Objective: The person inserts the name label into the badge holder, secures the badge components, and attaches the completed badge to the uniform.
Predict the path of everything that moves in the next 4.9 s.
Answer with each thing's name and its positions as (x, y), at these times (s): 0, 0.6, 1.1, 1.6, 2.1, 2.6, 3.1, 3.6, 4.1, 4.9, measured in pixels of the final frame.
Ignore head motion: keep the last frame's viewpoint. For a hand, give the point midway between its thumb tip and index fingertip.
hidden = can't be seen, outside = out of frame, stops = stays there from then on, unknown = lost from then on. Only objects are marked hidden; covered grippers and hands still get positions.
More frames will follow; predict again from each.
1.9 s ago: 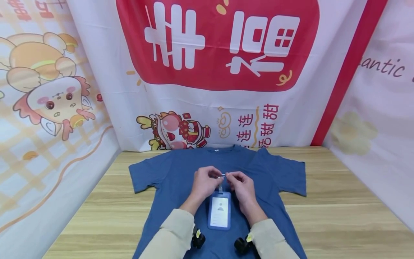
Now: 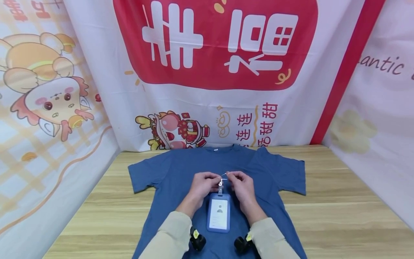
blue badge holder with clip and safety pin: (219, 212) (223, 202) (226, 201) (227, 203) (228, 201) (230, 200) (235, 198) (236, 198) (242, 197) (246, 195)
left hand: (218, 177) (218, 170) (221, 172) (221, 175) (222, 173) (225, 171) (225, 171) (225, 171) (229, 171) (233, 170)
right hand: (225, 173) (242, 170) (244, 170) stops

